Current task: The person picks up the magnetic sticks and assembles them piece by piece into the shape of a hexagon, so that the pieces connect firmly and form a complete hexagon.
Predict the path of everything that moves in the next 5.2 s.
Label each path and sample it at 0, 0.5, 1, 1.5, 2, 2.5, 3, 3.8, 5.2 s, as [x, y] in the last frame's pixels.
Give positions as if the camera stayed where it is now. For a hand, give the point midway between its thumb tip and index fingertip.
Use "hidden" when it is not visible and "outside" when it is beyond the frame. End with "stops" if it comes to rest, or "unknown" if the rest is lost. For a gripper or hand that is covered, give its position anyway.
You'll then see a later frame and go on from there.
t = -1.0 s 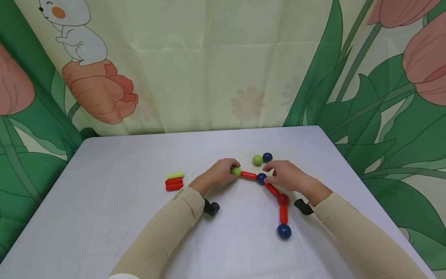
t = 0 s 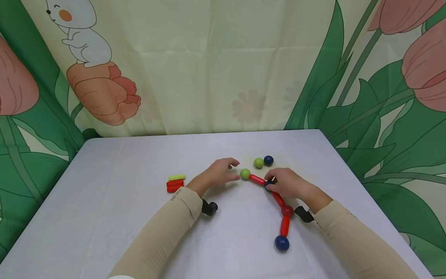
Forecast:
magnetic stick-and-ball chain: [270, 186] [274, 189] [279, 191] stops
green magnetic ball: [259, 163] [259, 163] [259, 163] [259, 163] [258, 164] [252, 166] [250, 164] [252, 169] [252, 169]
left hand: [242, 171] [245, 161] [255, 160] [263, 158] [263, 163] [256, 164] [254, 163] [231, 162] [177, 195]
right hand: [269, 186] [273, 189] [277, 192] stops

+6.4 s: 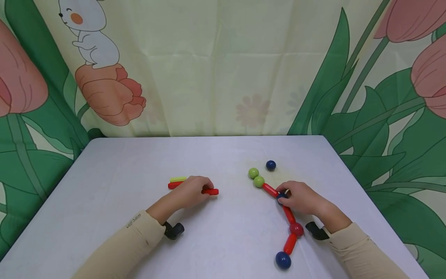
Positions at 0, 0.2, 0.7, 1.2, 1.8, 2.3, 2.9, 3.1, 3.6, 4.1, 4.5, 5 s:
magnetic stick-and-ball chain: [282, 199] [283, 199] [283, 199] [283, 199] [283, 201] [284, 204] [285, 203] [284, 204] [286, 205] [288, 206] [290, 207] [290, 209]
green magnetic ball: [254, 173] [254, 173] [254, 173] [254, 173] [254, 173] [254, 173] [253, 174] [250, 174] [243, 176] [240, 178] [243, 180] [245, 180]
red magnetic stick: [210, 191] [223, 186] [243, 182] [247, 182] [250, 183] [250, 184] [250, 184] [250, 184] [252, 183] [255, 181] [259, 181] [259, 183]
left hand: [213, 195] [226, 189] [246, 185] [248, 184] [250, 184] [255, 175] [258, 174] [254, 174] [245, 175] [243, 178] [245, 180] [248, 180]
right hand: [280, 199] [280, 199] [280, 198] [279, 199] [278, 196] [278, 194] [270, 187] [265, 186] [264, 186] [268, 185] [271, 186] [273, 187]

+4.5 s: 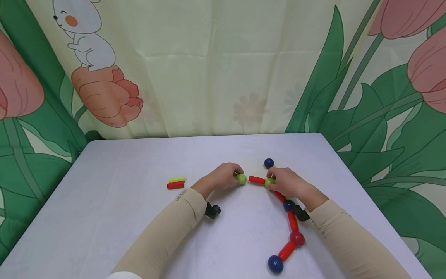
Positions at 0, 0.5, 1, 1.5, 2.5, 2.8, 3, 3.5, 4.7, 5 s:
red magnetic stick: [176, 185] [176, 185] [176, 185] [176, 185] [176, 186] [177, 188] [181, 190] [210, 180] [234, 180] [236, 179]
left hand: [244, 179] [246, 179] [239, 177] [214, 174] [177, 187] [178, 191] [183, 192] [212, 183] [235, 181] [237, 181]

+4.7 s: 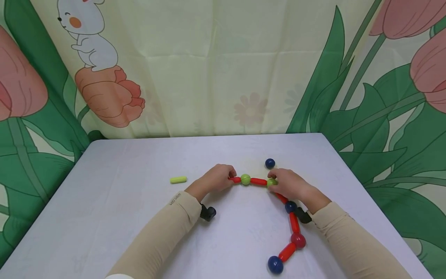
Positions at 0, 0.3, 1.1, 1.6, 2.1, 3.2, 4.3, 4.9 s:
magnetic stick-and-ball chain: [291, 207] [292, 208] [298, 212] stops
dark blue magnetic ball: [270, 164] [270, 164] [270, 164] [270, 164] [268, 167] [230, 169] [227, 181] [227, 180]
left hand: [236, 181] [238, 181] [254, 163] [273, 162] [274, 167] [235, 169] [232, 183] [233, 183]
right hand: [271, 185] [272, 186] [278, 189] [278, 189] [279, 189] [277, 189] stops

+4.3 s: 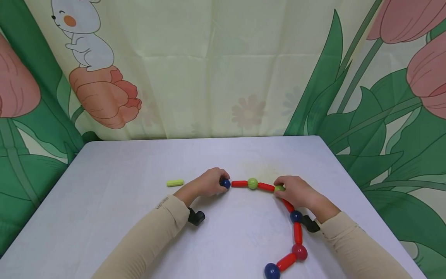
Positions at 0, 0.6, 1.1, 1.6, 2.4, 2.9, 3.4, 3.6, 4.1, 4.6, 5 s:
magnetic stick-and-ball chain: [295, 216] [294, 216] [295, 216] [295, 216] [296, 217] [295, 216] [296, 216] [296, 216] [295, 215] [291, 210] [285, 206]
green magnetic ball: [253, 184] [253, 184] [253, 184] [253, 184] [253, 184] [253, 184] [253, 184] [253, 184] [253, 184] [247, 183] [239, 183]
red magnetic stick: [266, 187] [266, 187] [266, 187] [266, 187] [266, 187] [266, 187] [266, 187] [266, 187] [266, 187] [260, 185] [252, 184]
red magnetic stick: [239, 184] [239, 184] [239, 184] [239, 184] [239, 184] [239, 184] [239, 184] [239, 184] [239, 184] [234, 185] [228, 187]
dark blue magnetic ball: [226, 184] [226, 183] [226, 182] [227, 184] [227, 185] [227, 185] [227, 185] [227, 185] [227, 185] [221, 187] [216, 193]
yellow-green magnetic stick: [175, 183] [175, 183] [175, 183] [175, 183] [175, 183] [179, 184] [197, 187] [202, 187] [215, 189] [211, 194] [208, 204]
left hand: [230, 186] [231, 187] [232, 186] [229, 184] [179, 183] [180, 186] [198, 189] [203, 190] [216, 191] [214, 193] [216, 198]
right hand: [277, 192] [274, 192] [274, 192] [274, 193] [278, 192] [278, 191] [278, 191] [278, 191] [278, 190] [272, 186] [266, 182]

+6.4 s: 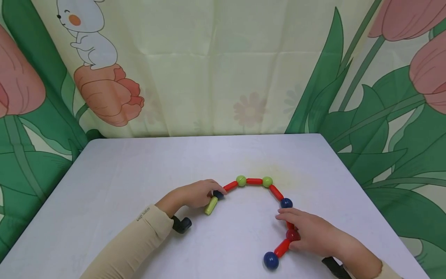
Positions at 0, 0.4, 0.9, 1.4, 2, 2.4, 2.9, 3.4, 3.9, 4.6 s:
magnetic stick-and-ball chain: [286, 204] [280, 193] [271, 184] [270, 182] [270, 182] [271, 181] stops
green magnetic ball: [241, 181] [235, 178] [226, 177] [225, 178] [226, 178] [227, 179] stops
red magnetic stick: [254, 181] [247, 176] [238, 173] [236, 173] [237, 172] [238, 173] stops
red magnetic stick: [230, 187] [226, 185] [219, 184] [219, 185] [221, 185] [224, 187] stops
yellow-green magnetic stick: [211, 205] [210, 208] [212, 209] [219, 210] [226, 208] [230, 210] [233, 210] [235, 208] stops
left hand: [219, 198] [216, 200] [215, 202] [217, 204] [223, 204] [227, 207] [228, 207] [231, 203] stops
right hand: [285, 235] [280, 227] [271, 214] [264, 217] [262, 216] [264, 215] [264, 213] [266, 212] [260, 215] [260, 213]

